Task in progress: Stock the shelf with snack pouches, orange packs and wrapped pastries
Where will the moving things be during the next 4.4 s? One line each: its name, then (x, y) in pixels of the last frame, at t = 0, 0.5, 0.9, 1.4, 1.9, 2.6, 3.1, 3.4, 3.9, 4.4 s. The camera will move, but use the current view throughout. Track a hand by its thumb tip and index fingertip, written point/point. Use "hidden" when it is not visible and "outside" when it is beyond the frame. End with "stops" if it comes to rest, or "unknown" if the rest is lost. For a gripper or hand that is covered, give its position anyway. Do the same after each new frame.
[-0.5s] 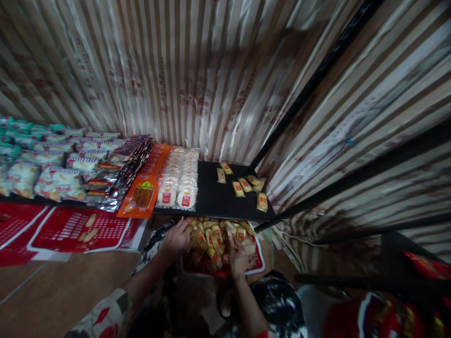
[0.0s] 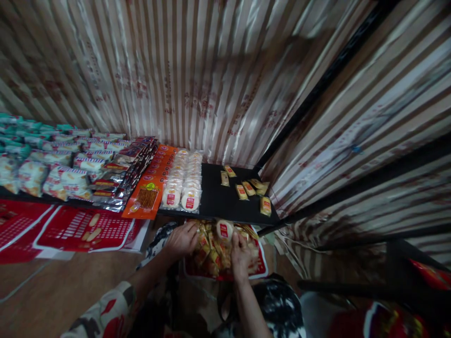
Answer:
round white wrapped pastry with red label: (224, 230) (200, 224) (184, 225) (169, 211) (166, 199) (169, 194) (172, 195) (172, 195) (174, 195) (175, 198)
left hand: (196, 234)/(200, 227) (193, 229)/(196, 223) (180, 225)/(188, 221) (164, 206)/(171, 197) (162, 211)/(168, 198) (168, 203)/(172, 197) (170, 204)/(173, 198) (171, 204)/(173, 197) (173, 203)/(174, 196) (177, 204)/(175, 197)
right hand: (235, 234)/(231, 231) (214, 227)/(207, 222) (199, 227)/(201, 216) (180, 212)/(182, 209) (175, 203)/(178, 202) (179, 201)/(183, 195) (191, 200)/(196, 193) stops

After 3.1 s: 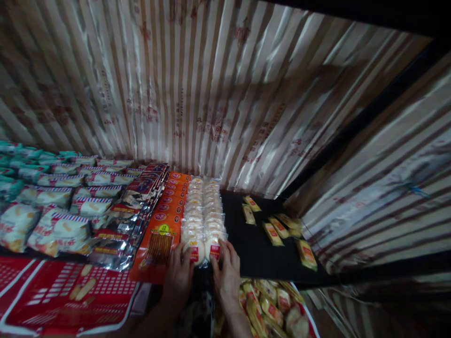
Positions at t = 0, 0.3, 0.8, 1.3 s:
left hand: (189, 260)/(192, 249) (190, 260)/(192, 249) (194, 259)/(194, 248) (199, 261)/(195, 250)

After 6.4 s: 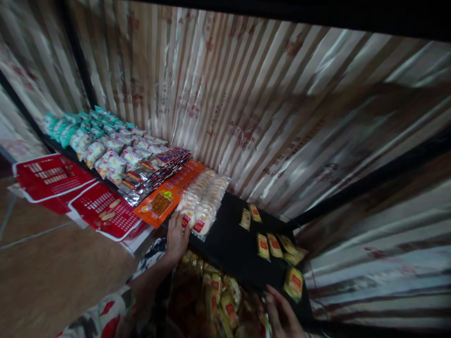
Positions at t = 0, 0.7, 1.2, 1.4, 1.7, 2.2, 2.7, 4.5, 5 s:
left hand: (187, 225)/(186, 215) (187, 220)/(184, 209) (187, 220)/(184, 209) (188, 220)/(184, 208) (191, 222)/(184, 209) (186, 220)/(185, 209) (186, 218)/(184, 207) (204, 169)/(207, 173) (208, 166)/(211, 172)
right hand: (266, 298)/(265, 289) (202, 225)/(216, 215) (201, 226)/(213, 216) (202, 226)/(217, 216) (204, 227)/(217, 219) (204, 226)/(213, 218) (209, 228)/(219, 221) (234, 189)/(229, 186) (235, 185)/(230, 183)

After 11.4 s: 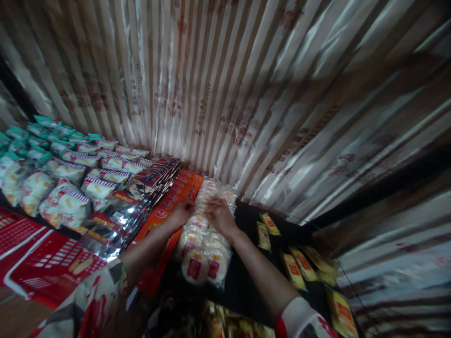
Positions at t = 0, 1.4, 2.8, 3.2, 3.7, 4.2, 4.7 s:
round white wrapped pastry with red label: (216, 268) (216, 268) (209, 268) (211, 269) (214, 258) stops
round white wrapped pastry with red label: (195, 268) (195, 268) (188, 255) (189, 255) (182, 267) (185, 257) (187, 256)
left hand: (194, 208)/(194, 209) (182, 223)/(184, 225) (188, 248)/(190, 241) (187, 247)/(190, 240) (181, 233)/(185, 239) (187, 268)/(190, 255) (188, 269)/(191, 261)
right hand: (208, 214)/(206, 216) (205, 218)/(203, 218) (223, 255)/(229, 246) (225, 268)/(228, 260) (194, 267)/(194, 267) (207, 259)/(212, 247) (220, 261)/(228, 252)

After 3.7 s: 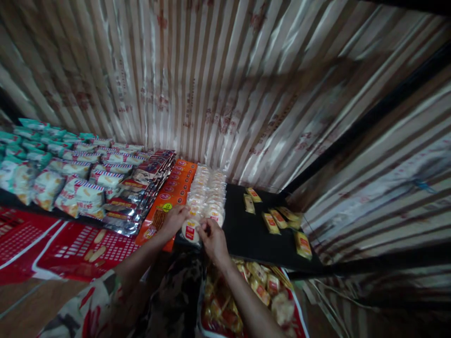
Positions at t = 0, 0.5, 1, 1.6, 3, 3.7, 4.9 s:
left hand: (186, 207)/(190, 212) (194, 230)/(196, 222) (195, 231)/(197, 225) (194, 232)/(197, 225) (190, 224)/(192, 219) (195, 232)/(198, 221) (211, 266)/(218, 260)
right hand: (200, 227)/(200, 227) (209, 221)/(212, 213) (219, 223)/(224, 217) (222, 224)/(225, 221) (217, 226)/(219, 225) (220, 223)/(222, 219) unknown

